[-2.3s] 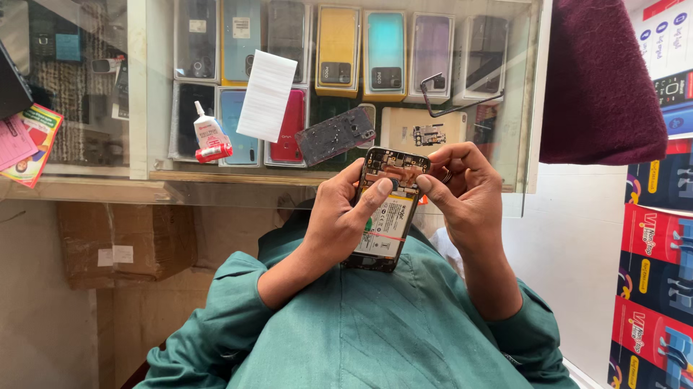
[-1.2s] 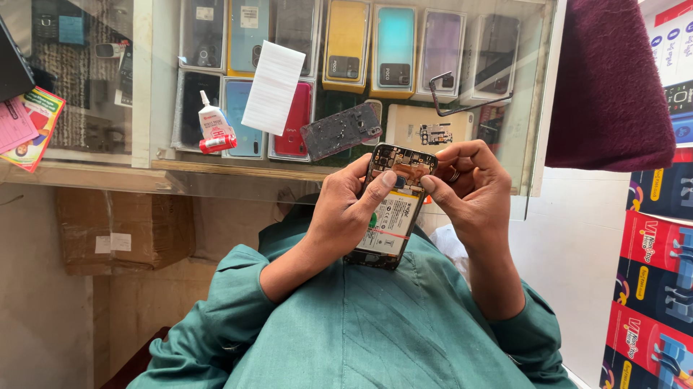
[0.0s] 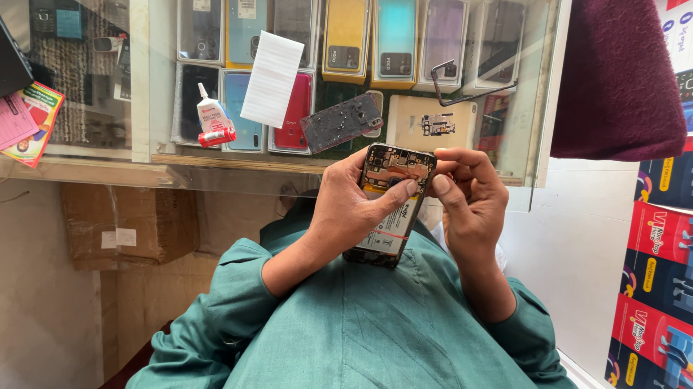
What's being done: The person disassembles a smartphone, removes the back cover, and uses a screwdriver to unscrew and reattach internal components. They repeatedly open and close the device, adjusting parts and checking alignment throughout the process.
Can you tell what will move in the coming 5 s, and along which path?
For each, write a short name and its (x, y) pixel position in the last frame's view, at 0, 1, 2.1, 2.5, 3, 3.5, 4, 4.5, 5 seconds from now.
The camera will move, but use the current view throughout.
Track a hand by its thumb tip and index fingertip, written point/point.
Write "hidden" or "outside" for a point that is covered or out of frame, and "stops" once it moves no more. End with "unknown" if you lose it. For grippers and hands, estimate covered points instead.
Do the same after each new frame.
opened smartphone with exposed battery: (391, 205) (387, 212) (347, 208) (364, 209) (376, 213) (376, 210) (379, 211) (370, 208) (373, 209)
small black motherboard cover: (437, 125) (437, 125) (449, 138) (475, 137) (423, 143) (408, 144) (437, 154) (453, 139) (477, 117)
left hand: (413, 185)/(408, 168) (409, 192)/(404, 173) (360, 179)/(356, 166) (381, 187)/(377, 171) (383, 194)/(388, 179) (388, 192)/(383, 180) (381, 185)/(386, 178) (366, 185)/(377, 174) (369, 187)/(380, 176)
right hand: (440, 177)/(444, 153) (423, 192)/(436, 161) (450, 146)/(453, 139) (488, 143)/(476, 144) (431, 154)/(439, 129) (408, 170)/(421, 132) (439, 170)/(451, 130) (450, 133)/(456, 128) (482, 116)/(487, 112)

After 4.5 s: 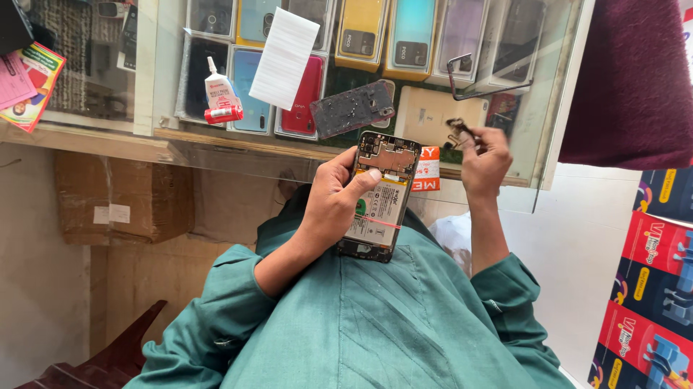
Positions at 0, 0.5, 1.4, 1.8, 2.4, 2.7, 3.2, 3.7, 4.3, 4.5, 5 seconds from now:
opened smartphone with exposed battery: (379, 198) (382, 198) (311, 169) (330, 170) (387, 194) (384, 195) (390, 198) (394, 201) (389, 205) (384, 202) (384, 202)
small black motherboard cover: (463, 135) (490, 114) (474, 170) (434, 183) (421, 166) (399, 154) (405, 159) (409, 165) (401, 164) (394, 162) (391, 162)
left hand: (377, 174)/(389, 164) (380, 176)/(391, 165) (325, 144)/(372, 123) (323, 132)/(369, 113) (358, 140)/(410, 124) (366, 162)/(409, 123) (374, 181)/(409, 122) (390, 176)/(407, 122) (390, 172)/(404, 118) (385, 170)/(399, 116) (391, 173)/(402, 120)
right hand: (461, 129)/(468, 124) (496, 113)/(500, 109) (492, 172)/(485, 170) (448, 183)/(445, 177) (438, 164)/(442, 141) (415, 158)/(419, 141) (406, 157)/(419, 136) (410, 162)/(424, 142) (403, 163)/(411, 145) (424, 156)/(421, 139) (417, 157)/(417, 143)

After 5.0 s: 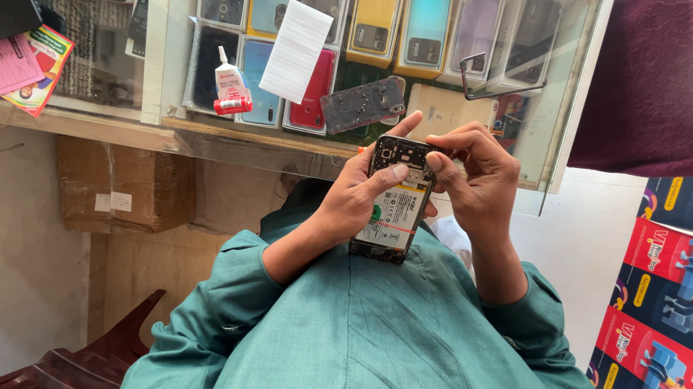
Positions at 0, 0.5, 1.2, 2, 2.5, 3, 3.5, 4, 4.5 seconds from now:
opened smartphone with exposed battery: (394, 200) (386, 203) (360, 195) (316, 184) (295, 191) (309, 184) (333, 185) (350, 186) (399, 199)
small black motherboard cover: (404, 160) (393, 160) (355, 150) (299, 142) (276, 153) (295, 145) (327, 147) (347, 148) (397, 156)
dark phone back panel holding screws: (363, 105) (363, 105) (363, 105) (363, 105) (352, 104) (348, 99) (361, 97) stops
left hand: (403, 171)/(415, 118) (392, 158)/(427, 133) (352, 147)/(385, 122) (296, 137)/(326, 113) (271, 149)/(301, 123) (290, 140)/(322, 116) (328, 145)/(356, 122) (349, 147)/(376, 124) (396, 152)/(438, 138)
right hand: (429, 156)/(430, 141) (412, 155)/(415, 140) (498, 135)/(506, 127) (478, 136)/(482, 132) (370, 102)/(373, 98) (374, 92)/(374, 89) (364, 135)/(366, 132) (381, 135)/(379, 124) (448, 144)/(443, 141)

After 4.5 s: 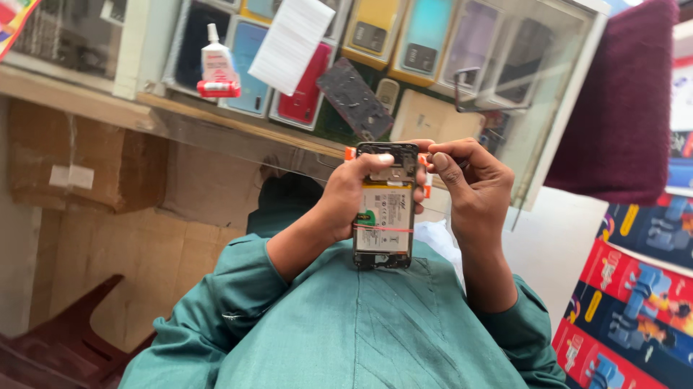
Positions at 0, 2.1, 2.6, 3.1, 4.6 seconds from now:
opened smartphone with exposed battery: (386, 205) outside outside outside outside
small black motherboard cover: (388, 161) outside outside outside outside
left hand: (387, 157)/(429, 147) outside outside outside outside

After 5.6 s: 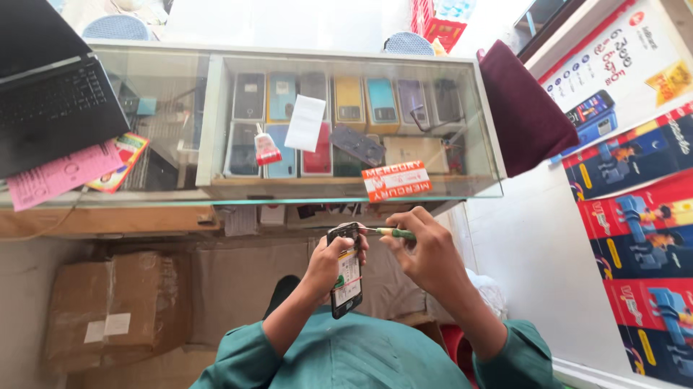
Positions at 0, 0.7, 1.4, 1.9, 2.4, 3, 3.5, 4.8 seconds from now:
opened smartphone with exposed battery: (345, 270) (332, 199) (347, 182) (329, 183) (355, 161) (358, 151) (356, 155) (357, 158)
small black motherboard cover: (343, 237) (336, 170) (335, 159) (313, 162) (340, 140) (342, 129) (338, 133) (344, 138)
green and yellow screwdriver: (390, 232) (371, 160) (399, 148) (388, 143) (398, 149) stops
left hand: (349, 242)/(365, 233) (341, 174)/(354, 173) (328, 153)/(350, 147) (318, 158)/(332, 155) (354, 138)/(359, 134) (360, 128)/(363, 122) (358, 131)/(359, 127) (366, 140)/(365, 131)
right hand: (388, 233)/(397, 226) (369, 156)/(374, 154) (398, 147)/(399, 142) (385, 143)/(386, 137) (401, 146)/(398, 146) (405, 143)/(402, 145) stops

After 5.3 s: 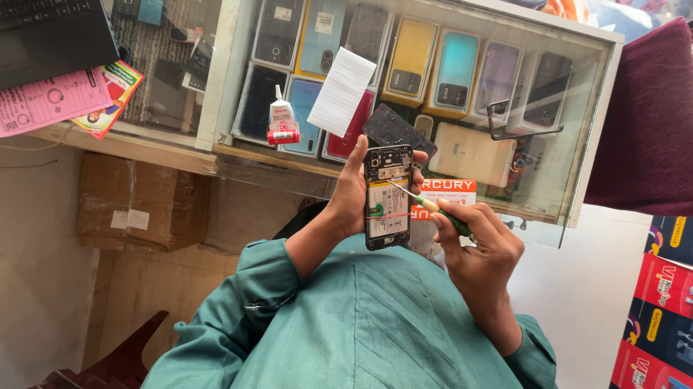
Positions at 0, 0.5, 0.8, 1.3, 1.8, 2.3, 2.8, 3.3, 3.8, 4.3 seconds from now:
small black motherboard cover: (389, 163) (395, 168) (396, 168) (397, 171) (397, 173) (397, 174) (396, 174) (399, 174) (397, 173) (393, 174)
left hand: (359, 134)/(422, 154) (376, 141)/(422, 160) (378, 141)/(423, 160) (378, 143)/(424, 162) (379, 145)/(425, 164) (380, 147)/(424, 166) (381, 147)/(423, 166) (387, 147)/(426, 168) (386, 148)/(421, 170) (382, 150)/(416, 171)
right hand: (437, 213)/(445, 201) (425, 214)/(432, 201) (426, 213)/(433, 200) (426, 215)/(433, 202) (425, 216)/(432, 203) (425, 220)/(429, 208) (425, 218)/(426, 205) (427, 211)/(434, 198) (419, 203)/(431, 194) (419, 198)/(430, 191)

